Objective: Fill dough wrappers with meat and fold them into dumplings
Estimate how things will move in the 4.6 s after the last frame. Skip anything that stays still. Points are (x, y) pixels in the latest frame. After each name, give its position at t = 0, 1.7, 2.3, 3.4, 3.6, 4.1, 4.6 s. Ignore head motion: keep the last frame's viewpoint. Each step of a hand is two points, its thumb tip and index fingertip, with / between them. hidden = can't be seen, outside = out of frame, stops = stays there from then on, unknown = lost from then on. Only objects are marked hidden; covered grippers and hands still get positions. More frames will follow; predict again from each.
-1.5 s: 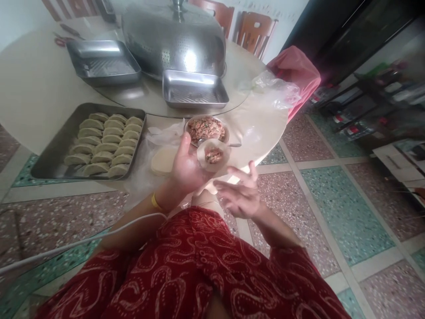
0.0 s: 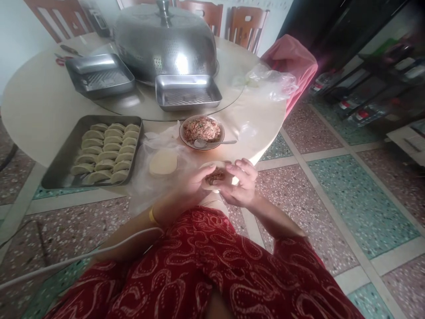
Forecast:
meat-filled dumpling: (215, 177) (205, 168) (201, 168) (193, 167) stops
left hand: (215, 171)/(221, 160) (201, 159)/(208, 150) (199, 165)/(199, 168) (193, 165)/(192, 167) (193, 166)/(192, 167) (189, 167)/(190, 164) (184, 168)/(186, 169)
right hand: (211, 186)/(210, 185) (209, 168)/(202, 164) (206, 167)/(200, 161) (200, 168)/(195, 167) (198, 168)/(195, 166) (198, 165)/(189, 161) (198, 163)/(191, 161)

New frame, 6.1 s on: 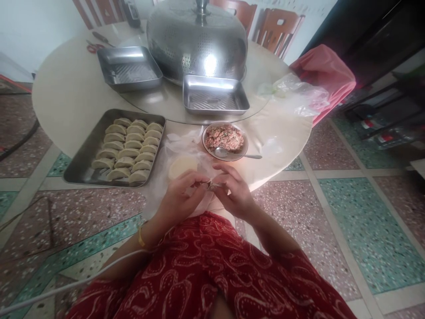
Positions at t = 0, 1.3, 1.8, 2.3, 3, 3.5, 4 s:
meat-filled dumpling: (210, 184) (206, 184) (206, 183) (205, 182) (208, 172) (211, 175) (210, 176)
left hand: (203, 184)/(208, 184) (200, 183)/(200, 187) (201, 181)/(203, 181) (196, 182)/(197, 185) (204, 172)/(205, 164) (214, 175)/(208, 172) (217, 177)/(212, 173)
right hand: (214, 186)/(209, 185) (209, 182)/(202, 179) (210, 182)/(200, 177) (211, 179)/(204, 178) (222, 167)/(211, 158) (225, 177)/(221, 176) (222, 177)/(219, 178)

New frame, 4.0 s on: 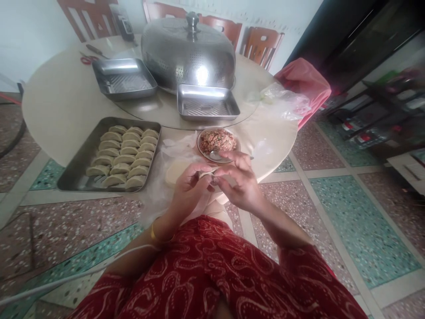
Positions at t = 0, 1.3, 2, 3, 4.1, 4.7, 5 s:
meat-filled dumpling: (207, 176) (212, 178) (214, 178) (213, 177) (212, 179) (217, 180) (217, 181)
left hand: (214, 176)/(208, 173) (219, 179)/(214, 180) (217, 178)/(212, 178) (216, 178)/(212, 178) (217, 177)/(218, 174) (218, 179)/(219, 178) (219, 180)/(219, 179)
right hand: (218, 177)/(215, 178) (223, 172)/(221, 175) (227, 178)/(222, 176) (227, 176)/(225, 173) (231, 174)/(219, 171) (228, 177)/(227, 179) (226, 176)/(223, 177)

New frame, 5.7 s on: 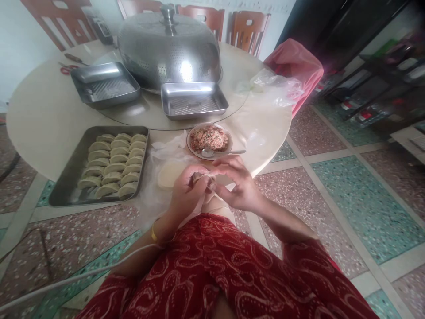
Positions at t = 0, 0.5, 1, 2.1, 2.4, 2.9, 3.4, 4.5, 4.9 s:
meat-filled dumpling: (206, 180) (204, 179) (205, 179) (220, 191) (233, 196) (241, 199) (242, 203) (249, 208) (245, 206)
left hand: (209, 178)/(205, 176) (208, 176)/(206, 173) (209, 175)/(209, 171) (223, 191)/(227, 189) (236, 198)/(240, 198) (242, 206)/(244, 203) (241, 208)/(248, 199) (243, 209)/(242, 206) (234, 208)/(231, 204)

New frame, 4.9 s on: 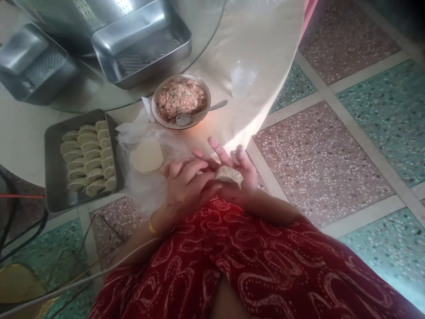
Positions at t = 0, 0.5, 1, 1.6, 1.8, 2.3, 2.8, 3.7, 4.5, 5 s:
meat-filled dumpling: (229, 175) (223, 176) (224, 177) (225, 176) (223, 176) (219, 179) (219, 181) (219, 183) (220, 185) (220, 187)
left hand: (218, 180)/(213, 177) (211, 175)/(212, 174) (212, 174)/(213, 176) (213, 175)/(211, 176) (209, 175)/(209, 177) (208, 176)/(208, 177) (208, 179)/(210, 177) (211, 181)/(211, 180) (215, 188)/(217, 183) (218, 192)/(222, 190)
right hand: (238, 144)/(209, 141) (232, 142)/(201, 141) (231, 145)/(200, 144) (231, 141)/(203, 139) (230, 143)/(201, 140) (228, 144)/(198, 142) (227, 145)/(199, 145) (227, 148)/(198, 149) (216, 154)/(190, 157) (211, 160)/(190, 163)

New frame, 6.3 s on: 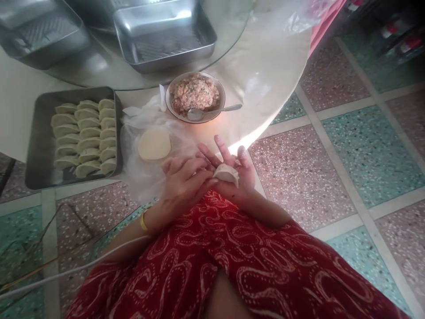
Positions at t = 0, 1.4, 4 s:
meat-filled dumpling: (226, 175) (217, 175) (214, 182)
left hand: (215, 176)/(211, 177) (208, 175)/(207, 173) (222, 193)/(220, 182)
right hand: (238, 145)/(213, 136) (223, 145)/(198, 143) (209, 158)/(194, 156)

